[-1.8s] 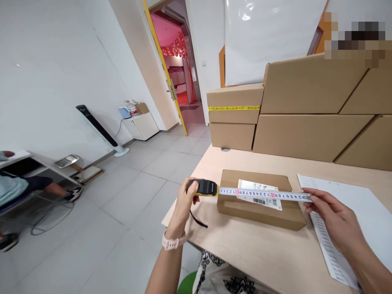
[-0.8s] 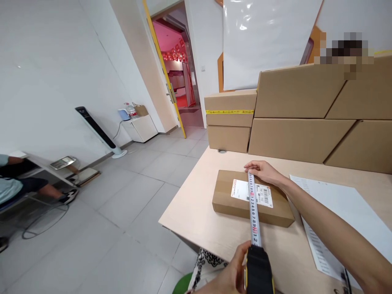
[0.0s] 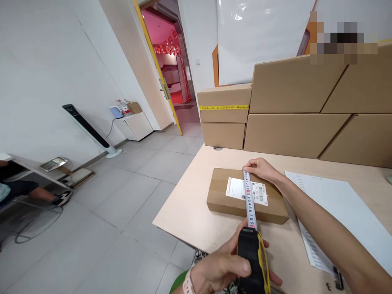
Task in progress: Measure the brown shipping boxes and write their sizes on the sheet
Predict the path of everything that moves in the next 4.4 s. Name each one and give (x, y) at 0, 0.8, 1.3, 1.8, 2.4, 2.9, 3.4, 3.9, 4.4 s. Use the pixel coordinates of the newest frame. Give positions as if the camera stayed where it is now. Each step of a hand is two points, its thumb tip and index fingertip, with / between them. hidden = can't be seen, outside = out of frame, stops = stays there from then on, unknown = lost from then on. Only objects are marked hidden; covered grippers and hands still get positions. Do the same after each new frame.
yellow and black tape measure: (252, 260) (254, 253) (257, 255) (257, 256) (244, 257) (191, 217) (192, 189) (216, 239) (224, 250)
small brown shipping box with white label: (247, 195) (247, 195) (247, 195) (247, 195) (247, 195) (247, 195) (251, 185) (246, 186) (247, 187)
left hand: (250, 275)/(258, 226) (260, 267)/(255, 215) (264, 273)/(257, 214) (266, 277)/(257, 215) (245, 278)/(244, 215) (190, 219)/(187, 197) (192, 193)/(192, 167) (201, 254)/(224, 205) (213, 250)/(235, 221)
right hand: (242, 170)/(244, 172) (242, 172)/(244, 173) (242, 173)/(244, 174) (242, 173)/(245, 175) (245, 165)/(243, 165) (293, 219)/(285, 210) (284, 201)/(289, 186) (270, 195)/(277, 169) (279, 165)/(260, 165)

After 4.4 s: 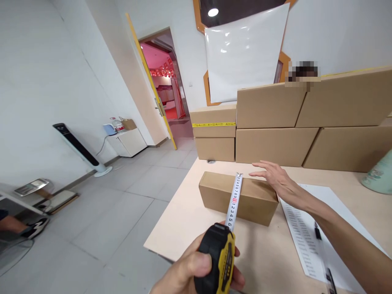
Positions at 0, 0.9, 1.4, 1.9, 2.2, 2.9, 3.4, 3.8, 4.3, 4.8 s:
yellow and black tape measure: (216, 260) (217, 259) (218, 259) (218, 260) (218, 260) (218, 261) (220, 276) (235, 286) (216, 237) (212, 227)
black and clear pen: (323, 255) (323, 255) (323, 255) (323, 255) (323, 255) (323, 255) (323, 255) (323, 255) (324, 254) outside
left hand: (206, 260)/(227, 231) (203, 256)/(228, 233) (203, 259)/(231, 232) (202, 261)/(227, 229) (202, 260)/(228, 230) (206, 276)/(229, 230) outside/(231, 240) outside/(251, 242) (208, 252)/(226, 214) outside/(307, 272)
right hand: (264, 175)/(249, 176) (245, 172)/(236, 179) (246, 172)/(237, 178) (245, 172)/(237, 178) (246, 171)/(237, 179) (246, 173)/(240, 179) (301, 230)/(294, 221) (252, 259)/(242, 259) (316, 240)/(327, 249) (368, 247)/(369, 247)

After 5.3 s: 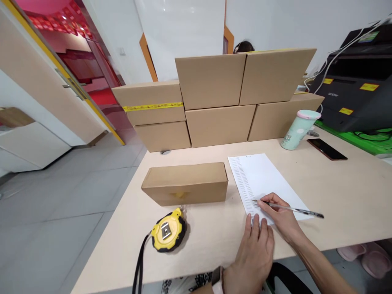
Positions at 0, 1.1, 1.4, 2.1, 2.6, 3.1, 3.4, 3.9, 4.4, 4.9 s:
right hand: (258, 201)/(263, 204) (259, 202)/(268, 210) (259, 202)/(268, 210) (260, 202)/(268, 210) (261, 202)/(269, 210) stops

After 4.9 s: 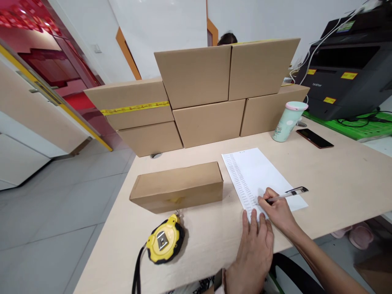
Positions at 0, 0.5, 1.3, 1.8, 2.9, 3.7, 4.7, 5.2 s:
yellow and black tape measure: (165, 239) (165, 239) (170, 240) outside outside (104, 263) (103, 273) (103, 273)
small brown shipping box with white label: (178, 188) (178, 188) (178, 188) (179, 201) (190, 233) stops
black and clear pen: (284, 195) (283, 204) (272, 215) (257, 229) stops
left hand: (271, 238)/(268, 221) (271, 237)/(268, 222) (175, 258)/(152, 227) outside/(146, 271) outside/(167, 279) (96, 251)/(116, 253) (89, 263)/(112, 265) (90, 262)/(112, 262)
right hand: (259, 197)/(268, 204) (267, 186)/(263, 186) (238, 200)/(234, 188) (194, 198)/(187, 173) (219, 238)/(222, 233) (221, 192)/(224, 193) (220, 197)/(220, 190) (220, 196)/(220, 190)

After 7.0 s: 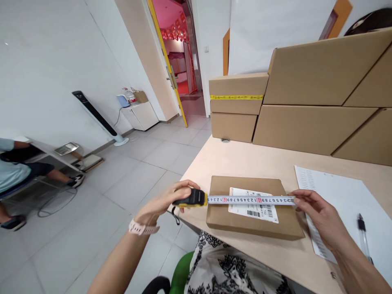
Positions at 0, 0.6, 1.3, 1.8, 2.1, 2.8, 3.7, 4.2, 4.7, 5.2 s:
yellow and black tape measure: (190, 198) (248, 280) (274, 262) (273, 256) (276, 265) (285, 269) (287, 270) (287, 270) (287, 270) (265, 247)
small brown shipping box with white label: (252, 207) (252, 207) (252, 207) (252, 207) (252, 207) (252, 207) (252, 207) (252, 207) (252, 207) (253, 198)
left hand: (191, 192)/(199, 190) (235, 277)/(269, 259) (275, 263)/(272, 245) (270, 248)/(272, 243) (282, 268)/(275, 245) (305, 290)/(277, 248) outside/(279, 250) (311, 293)/(279, 249) outside/(280, 249) (278, 250)/(266, 228)
right hand: (296, 197)/(294, 194) (272, 182)/(265, 180) (247, 175)/(248, 176) (244, 174)/(248, 178) (244, 175)/(250, 179) (244, 176)/(248, 179) (244, 176)/(247, 180) (243, 176)/(247, 179) (243, 176)/(246, 179) (252, 169)/(258, 175)

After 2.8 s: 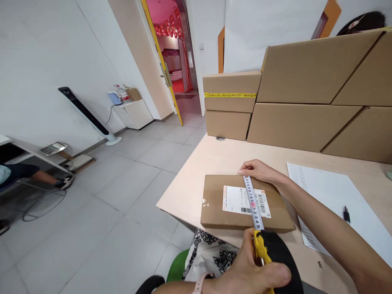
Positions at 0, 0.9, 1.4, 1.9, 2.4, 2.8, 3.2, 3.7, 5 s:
yellow and black tape measure: (276, 261) (277, 261) (277, 262) (277, 262) (257, 241) (246, 232) (247, 232) (238, 233) (206, 230)
small brown shipping box with white label: (245, 203) (245, 203) (245, 203) (245, 203) (246, 194) (247, 188) (247, 188) (247, 188) (250, 183)
left hand: (293, 280)/(268, 242) (300, 283)/(270, 243) (298, 282)/(270, 243) (294, 286)/(271, 242) (269, 243)/(258, 223) (251, 224)/(253, 215) (253, 224)/(255, 214) (239, 241)/(244, 213) (195, 254)/(220, 204)
right hand: (238, 173)/(241, 176) (237, 173)/(241, 177) (237, 173)/(241, 176) (237, 173)/(240, 176) (246, 166)/(251, 172) (250, 163)/(253, 169) (249, 163)/(253, 169) (266, 152)/(261, 154) (274, 196)/(294, 172)

